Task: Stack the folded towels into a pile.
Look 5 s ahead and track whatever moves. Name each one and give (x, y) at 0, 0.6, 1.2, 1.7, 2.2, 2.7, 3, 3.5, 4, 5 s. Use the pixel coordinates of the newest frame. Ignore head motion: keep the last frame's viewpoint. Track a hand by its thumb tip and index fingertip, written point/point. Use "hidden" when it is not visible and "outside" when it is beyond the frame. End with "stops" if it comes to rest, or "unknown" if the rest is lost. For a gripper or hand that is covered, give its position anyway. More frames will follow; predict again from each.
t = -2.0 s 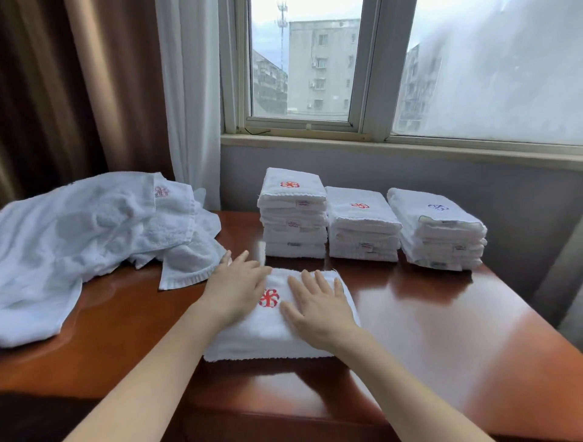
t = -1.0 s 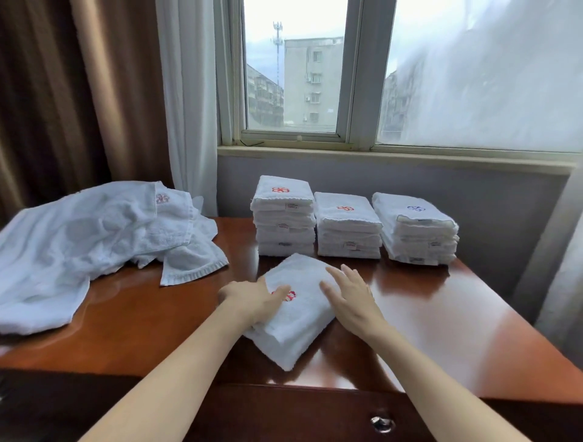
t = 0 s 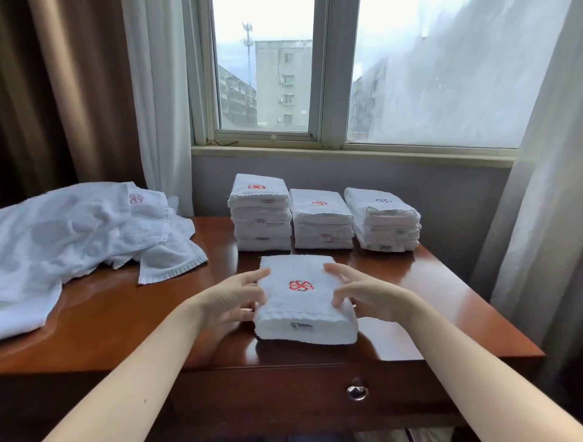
folded white towel with red flower logo: (302, 297) (320, 215) (328, 177) (316, 206) (317, 200) (321, 195) stops
loose white towel with red flower logo: (73, 232) (73, 232) (73, 232) (73, 232) (73, 232) (73, 232) (73, 232) (73, 232) (49, 220) (107, 176)
left hand: (267, 306)/(274, 273) (291, 233)/(296, 184) (306, 178)/(307, 147) (301, 192)/(312, 196) (311, 193)/(308, 196) (242, 230)/(247, 221) (162, 256)/(170, 246) (111, 266)/(115, 252) (119, 255)/(119, 238) (129, 138)/(132, 144)
right hand: (333, 304)/(319, 269) (360, 239)/(349, 188) (358, 180)/(351, 146) (345, 200)/(339, 198) (339, 195)/(334, 197) (267, 229)/(254, 216) (204, 252)/(187, 237) (149, 255)/(140, 239) (148, 240)/(141, 243) (204, 98)/(199, 107)

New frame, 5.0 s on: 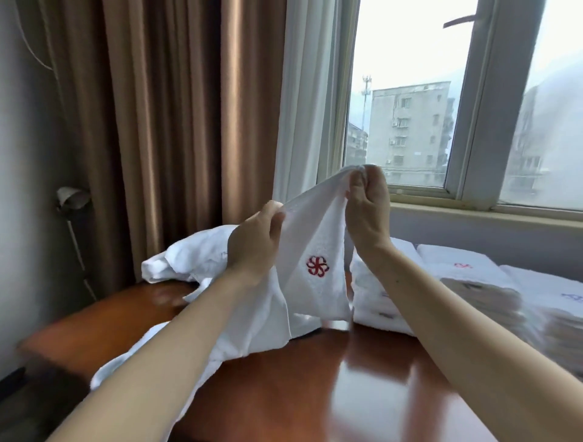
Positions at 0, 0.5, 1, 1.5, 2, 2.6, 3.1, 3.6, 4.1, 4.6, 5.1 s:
loose white towel with red flower logo: (278, 278) (447, 422) (422, 433) (422, 433) (422, 433) (422, 433) (422, 433) (422, 433) (212, 353) (186, 298) (197, 288)
loose white towel with dark blue flower logo: hidden (275, 375) (285, 388) (295, 393) (296, 391) (441, 295) outside outside stops
left hand: (281, 209)/(281, 212) (391, 371)/(393, 360) (305, 363)/(298, 353) (287, 310)/(291, 325) (300, 325)/(287, 331) (414, 262)/(413, 227) outside (411, 395)/(419, 362) (229, 362)/(265, 353) (205, 314)/(229, 313) (213, 314)/(224, 310)
right hand: (359, 172)/(354, 183) (409, 346)/(411, 375) (329, 357)/(331, 333) (318, 344)/(322, 321) (315, 349)/(317, 311) (515, 192)/(521, 201) outside (460, 368)/(452, 336) (295, 372)/(281, 356) (251, 328)/(240, 318) (258, 324)/(243, 311)

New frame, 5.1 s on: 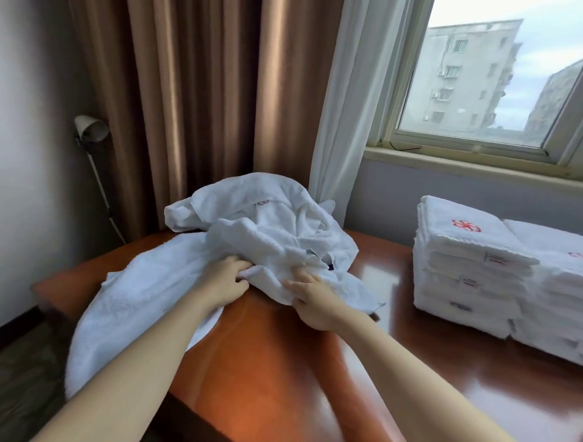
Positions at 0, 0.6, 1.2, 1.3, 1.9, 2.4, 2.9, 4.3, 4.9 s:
loose white towel with red flower logo: (232, 255) (311, 291) stops
left hand: (244, 279)/(257, 276) (504, 402)/(503, 396) outside outside outside outside outside (544, 383)/(515, 379) outside
right hand: (297, 298)/(279, 280) (546, 419)/(507, 386) outside outside outside outside outside outside outside

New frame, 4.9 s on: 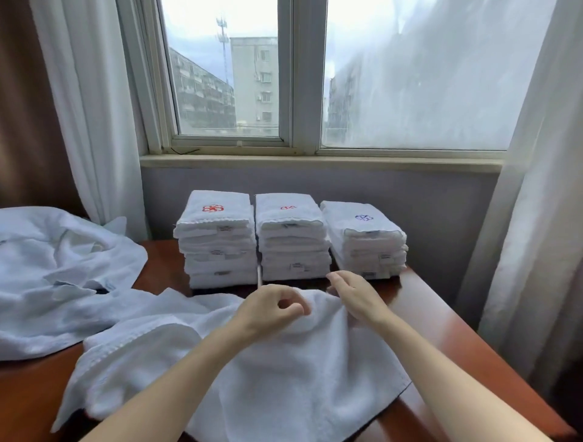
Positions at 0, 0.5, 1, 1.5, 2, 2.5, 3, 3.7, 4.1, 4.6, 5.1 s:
loose white towel with dark blue flower logo: (273, 365) (265, 383) (270, 381) (270, 394) (271, 388) (294, 356) (292, 333) (291, 317) (301, 318) (304, 255) (320, 326)
left hand: (298, 309)/(309, 314) (297, 332)/(279, 306) (305, 297)/(295, 288) (308, 345)/(289, 343) (311, 326)/(310, 308) (264, 257)/(271, 251) (257, 236)/(262, 220) (283, 233)/(277, 206) (300, 246)/(292, 216) (283, 225)/(263, 181) (317, 265)/(318, 227)
right hand: (331, 275)/(325, 285) (294, 312)/(306, 320) (305, 294)/(305, 301) (356, 320)/(364, 341) (347, 329)/(348, 333) (392, 250)/(385, 238) (421, 190)/(412, 190) (416, 195)/(406, 195) (402, 202)/(399, 202) (399, 157)/(393, 147) (399, 228)/(393, 211)

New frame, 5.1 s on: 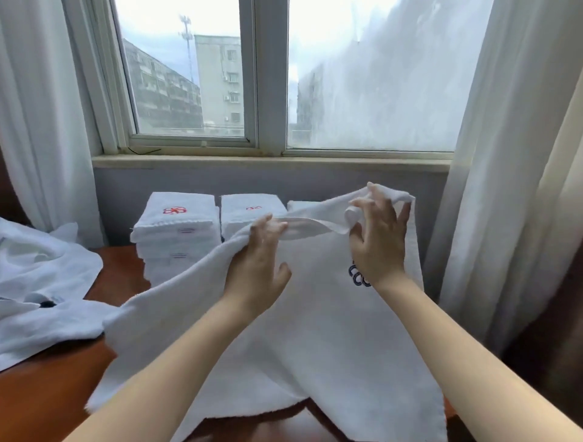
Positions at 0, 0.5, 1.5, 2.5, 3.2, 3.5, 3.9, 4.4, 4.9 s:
loose white towel with dark blue flower logo: (287, 324) (279, 350) (269, 376) (254, 370) (223, 362) (222, 374) (215, 375) (159, 362) (140, 413)
left hand: (283, 264)/(283, 226) (291, 298)/(293, 288) (167, 309)/(174, 308) (145, 360)/(134, 351) (123, 295)/(119, 283) (141, 294)/(119, 265) (122, 261)/(136, 259) (22, 251)/(16, 247) outside
right hand: (360, 225)/(354, 208) (367, 287)/(363, 287) (218, 299)/(206, 291) (153, 332)/(158, 325) (161, 217)/(155, 212) (114, 277)/(106, 260) (147, 196)/(138, 187) (114, 189)/(110, 179) outside

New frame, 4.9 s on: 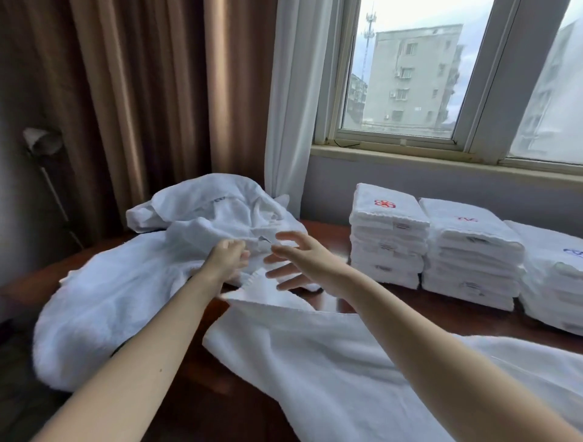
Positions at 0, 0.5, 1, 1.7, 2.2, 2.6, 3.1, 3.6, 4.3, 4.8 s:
loose white towel with dark blue flower logo: (364, 374) (395, 403) outside (472, 408) (472, 408) (501, 408) (536, 410) (513, 400) (493, 436) outside
left hand: (244, 242)/(248, 248) (345, 309)/(344, 302) (382, 385)/(353, 380) (453, 360)/(447, 327) (519, 412)/(527, 364) (535, 334)/(540, 337) (536, 308)/(537, 309) (525, 308)/(528, 308) (511, 377)/(516, 358) (497, 352)/(509, 354)
right hand: (269, 250)/(271, 240) (357, 311)/(350, 308) (410, 380)/(407, 380) (506, 366)/(509, 332) outside/(571, 353) outside outside outside outside outside

